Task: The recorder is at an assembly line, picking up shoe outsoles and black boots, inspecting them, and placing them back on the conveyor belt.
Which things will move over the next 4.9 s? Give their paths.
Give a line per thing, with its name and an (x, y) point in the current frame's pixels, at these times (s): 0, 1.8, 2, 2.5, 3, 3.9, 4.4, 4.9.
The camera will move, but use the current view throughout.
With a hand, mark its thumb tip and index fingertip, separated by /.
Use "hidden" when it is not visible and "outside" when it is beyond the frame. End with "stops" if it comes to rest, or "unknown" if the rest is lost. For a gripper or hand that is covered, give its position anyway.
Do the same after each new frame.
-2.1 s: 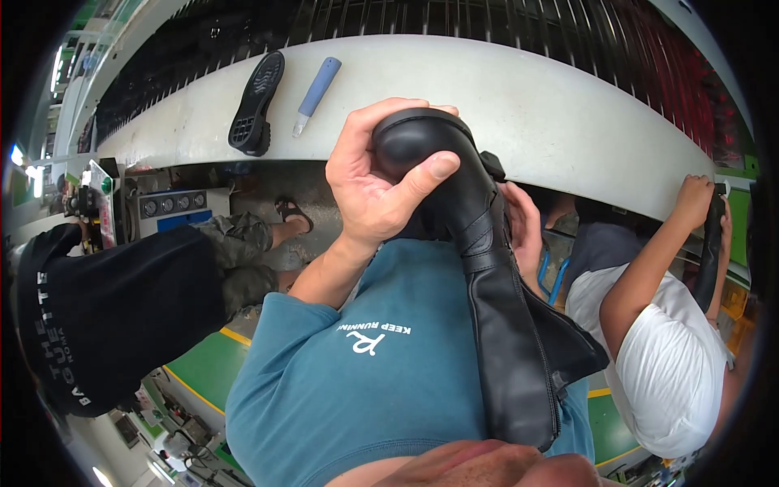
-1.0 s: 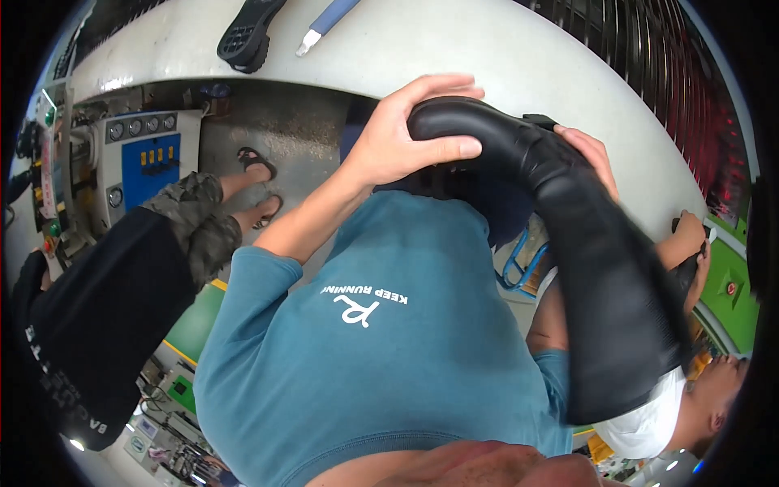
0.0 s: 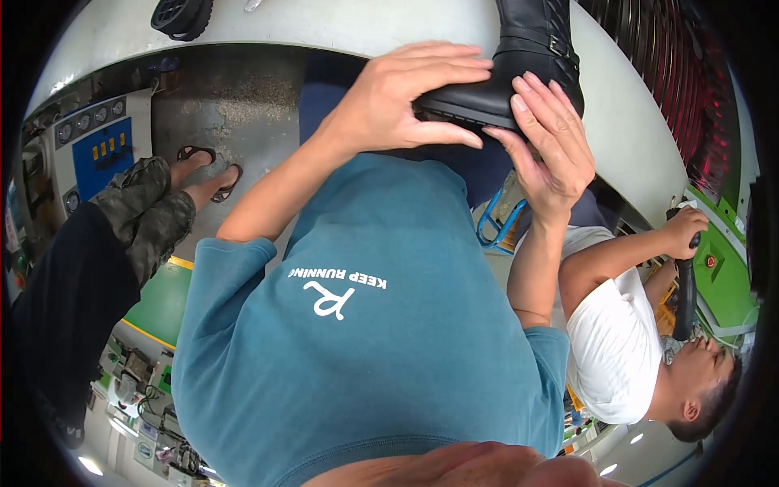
tall black quilted boot: (533, 55) outside outside outside outside (433, 20) (435, 57) (446, 44)
left hand: (466, 135)/(483, 77) (557, 33)/outside (572, 34)/outside (565, 8)/outside (554, 48)/outside (369, 54)/(422, 51) (431, 131)/(436, 54) (429, 125)/(433, 63)
right hand: (489, 127)/(510, 95) (686, 102)/(649, 18) (676, 58)/outside (661, 39)/outside (671, 72)/outside (491, 123)/(526, 82) (476, 129)/(500, 121) (494, 142)/(531, 68)

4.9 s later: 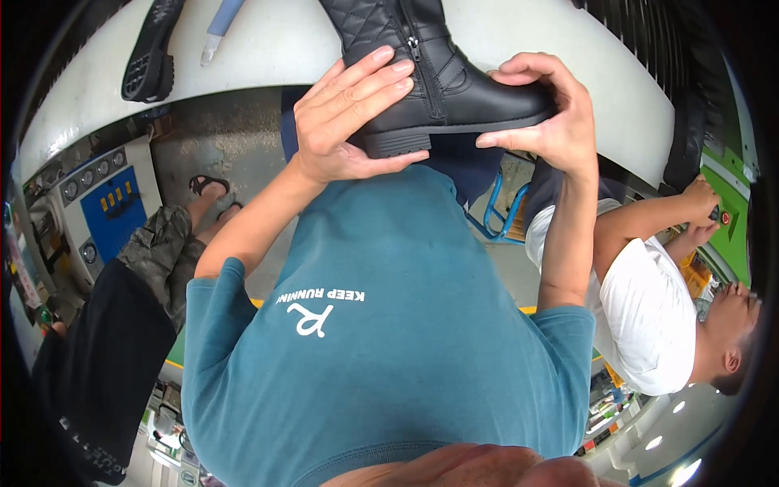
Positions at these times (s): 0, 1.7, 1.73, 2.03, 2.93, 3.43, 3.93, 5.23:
tall black quilted boot: (420, 61) (476, 34) (477, 30) outside hidden hidden hidden hidden
tall black quilted boot: hidden hidden hidden hidden outside outside outside (493, 117)
left hand: (419, 141)/(411, 84) (440, 104)/(445, 56) (439, 102)/(444, 55) (454, 86)/(451, 41) (380, 39)/(364, 9) (394, 43)/(386, 29) (398, 39)/(389, 26) outside
right hand: (482, 145)/(505, 67) (479, 118)/(506, 87) (480, 117)/(509, 83) (481, 108)/(510, 59) unknown

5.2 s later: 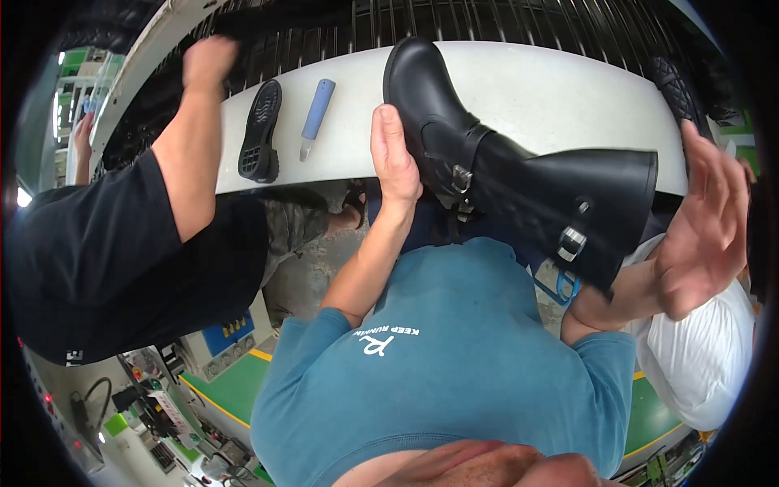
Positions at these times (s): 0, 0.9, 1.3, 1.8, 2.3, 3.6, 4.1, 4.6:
tall black quilted boot: (511, 177) (373, 225) (362, 217) (348, 212) (371, 114) outside stops
left hand: (379, 108)/(410, 92) (348, 121)/(411, 94) (348, 140)/(423, 106) (359, 140)/(423, 116) (428, 163)/(437, 131) (490, 56)/(479, 37) (510, 60)/(499, 45) (515, 61)/(506, 46)
right hand: (665, 325)/(741, 190) (454, 168)/(443, 137) (475, 160)/(439, 145) (473, 159)/(440, 144) (495, 113)/(479, 96) (492, 132)/(492, 117) (514, 127)/(515, 114) (548, 88)/(549, 73)

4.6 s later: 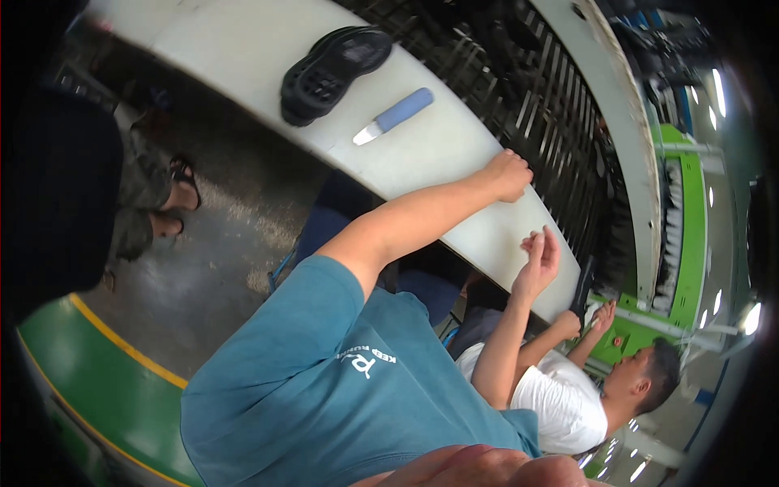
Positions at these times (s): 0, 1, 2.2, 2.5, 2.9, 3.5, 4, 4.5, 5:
black rubber outsole: hidden hidden (534, 225) (540, 211) (505, 214) stops
tall black buckled boot: hidden hidden hidden hidden hidden hidden hidden (593, 221) (597, 282)
left hand: (517, 193)/(518, 178) (508, 185)/(511, 160) (535, 166)/(530, 153) (548, 193)/(553, 174) (529, 204)/(536, 177) (515, 211)/(525, 180) (522, 207)/(531, 186) (509, 186)/(518, 181) (573, 326)/(618, 263)
right hand: (540, 236)/(544, 226) (670, 256)/(671, 258) (541, 229)/(543, 226) (588, 209)/(584, 203) (583, 223)/(587, 230) (582, 266)/(590, 268) (605, 225)/(608, 226) (619, 238)/(615, 230) (615, 287)/(609, 277)

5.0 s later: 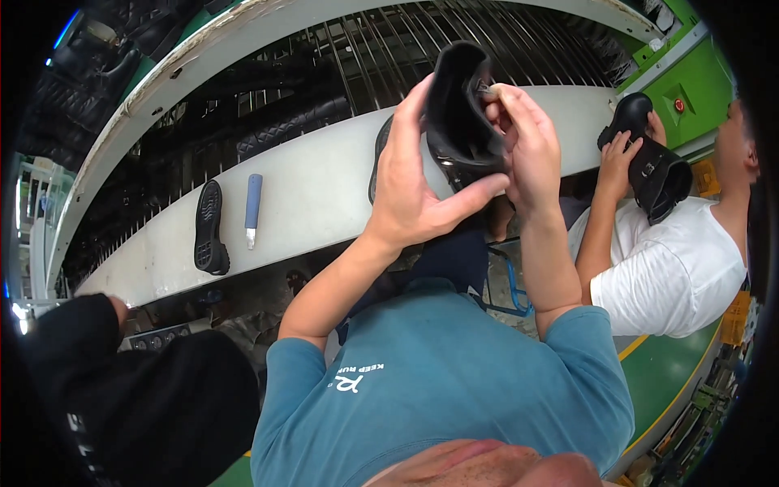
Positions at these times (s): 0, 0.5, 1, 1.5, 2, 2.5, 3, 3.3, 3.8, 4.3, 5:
black rubber outsole: (379, 158) (379, 158) (379, 158) (379, 158) (379, 158) (379, 158) (379, 158) (379, 158) (379, 158) (379, 158) (395, 168)
tall black buckled boot: (463, 119) (508, 150) (495, 159) (474, 163) (476, 186) (471, 196) (519, 292) (478, 270) (470, 272) (473, 273) (493, 273)
left hand: (496, 192)/(440, 79) (503, 185)/(494, 83) (520, 108)/(534, 93) (503, 95)/(514, 87) (452, 90)/(457, 72) (561, 252)/(573, 229) (529, 185)/(505, 130) (467, 167)/(426, 117) (454, 168)/(422, 138) (458, 162)/(435, 134) (423, 129)/(394, 107)
right hand: (510, 86)/(489, 89) (511, 136)/(511, 139) (534, 124)/(519, 133) (508, 171)/(516, 144) (513, 234)/(522, 224) (484, 169)/(461, 163) (470, 15)/outside (471, 190)/(441, 161) (459, 193)/(433, 165) (469, 190)/(435, 174) (489, 209)/(435, 221)

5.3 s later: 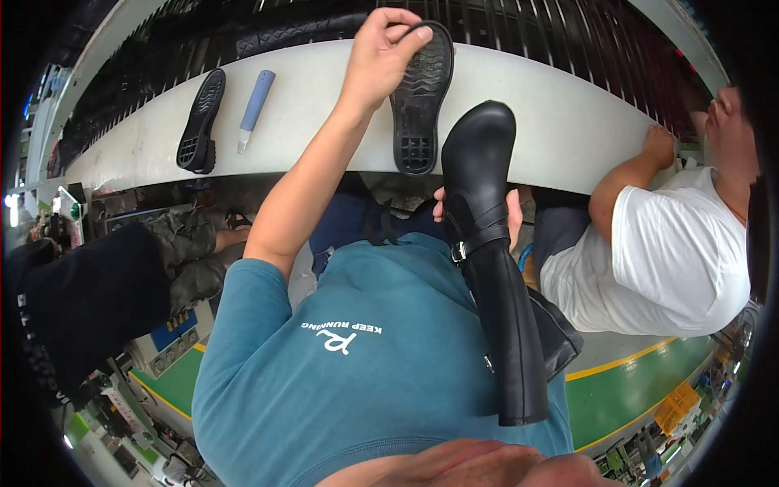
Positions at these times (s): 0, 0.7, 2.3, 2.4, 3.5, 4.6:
black rubber outsole: (420, 100) (386, 73) (397, 96) (399, 95) (385, 137) (404, 135)
tall black buckled boot: (489, 258) (455, 258) (460, 269) (460, 269) (461, 250) (523, 214)
left hand: (427, 32)/(418, 24) (436, 111)/(421, 37) (444, 139)/(427, 71) (444, 141)/(427, 73) (381, 186)/(360, 125) (392, 177)/(372, 121)
right hand: (514, 183)/(452, 170) (490, 179)/(416, 153) (480, 192)/(421, 150) (478, 193)/(420, 152) (463, 192)/(476, 160) (494, 171)/(494, 120)

